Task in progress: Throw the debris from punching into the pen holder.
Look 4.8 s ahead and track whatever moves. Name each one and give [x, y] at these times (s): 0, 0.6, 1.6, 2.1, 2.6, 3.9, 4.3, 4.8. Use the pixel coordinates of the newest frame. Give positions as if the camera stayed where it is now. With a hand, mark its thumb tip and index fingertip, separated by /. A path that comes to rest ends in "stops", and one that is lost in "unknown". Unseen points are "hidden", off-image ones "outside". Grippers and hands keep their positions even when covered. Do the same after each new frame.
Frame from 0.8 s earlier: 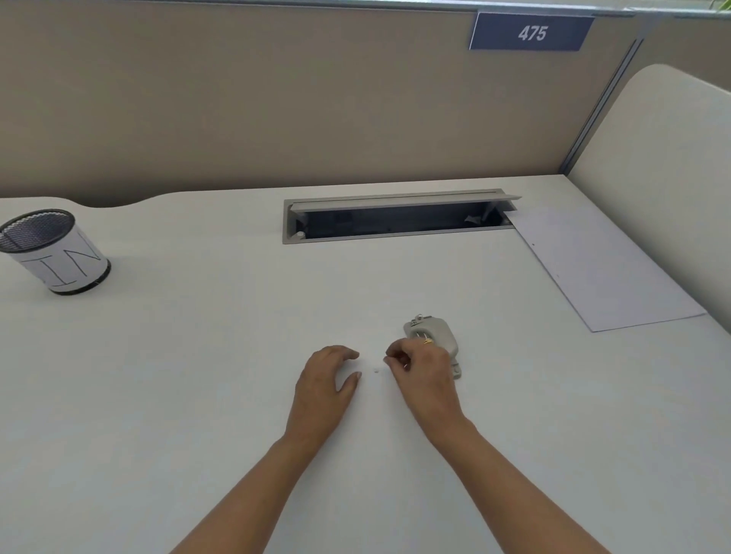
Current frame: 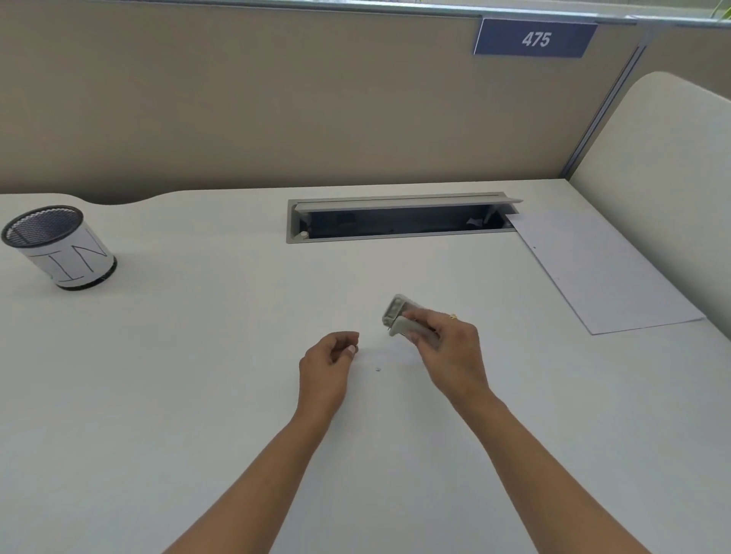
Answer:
grey metal hole punch: [410, 321] [411, 330] [458, 325] [454, 322] [465, 335] [465, 335] [465, 335] hidden
left hand: [350, 347]/[360, 335] [369, 338]/[372, 323] [322, 347]/[331, 325] [320, 349]/[320, 326] [317, 349]/[319, 325] [205, 387]/[193, 365] [63, 383]/[45, 367] [35, 324]/[15, 313]
right hand: [408, 334]/[402, 313] [419, 320]/[423, 302] [460, 311]/[467, 297] [456, 315]/[461, 293] [384, 402]/[369, 375] [355, 361]/[355, 353] [169, 295]/[172, 286] [46, 213]/[45, 215]

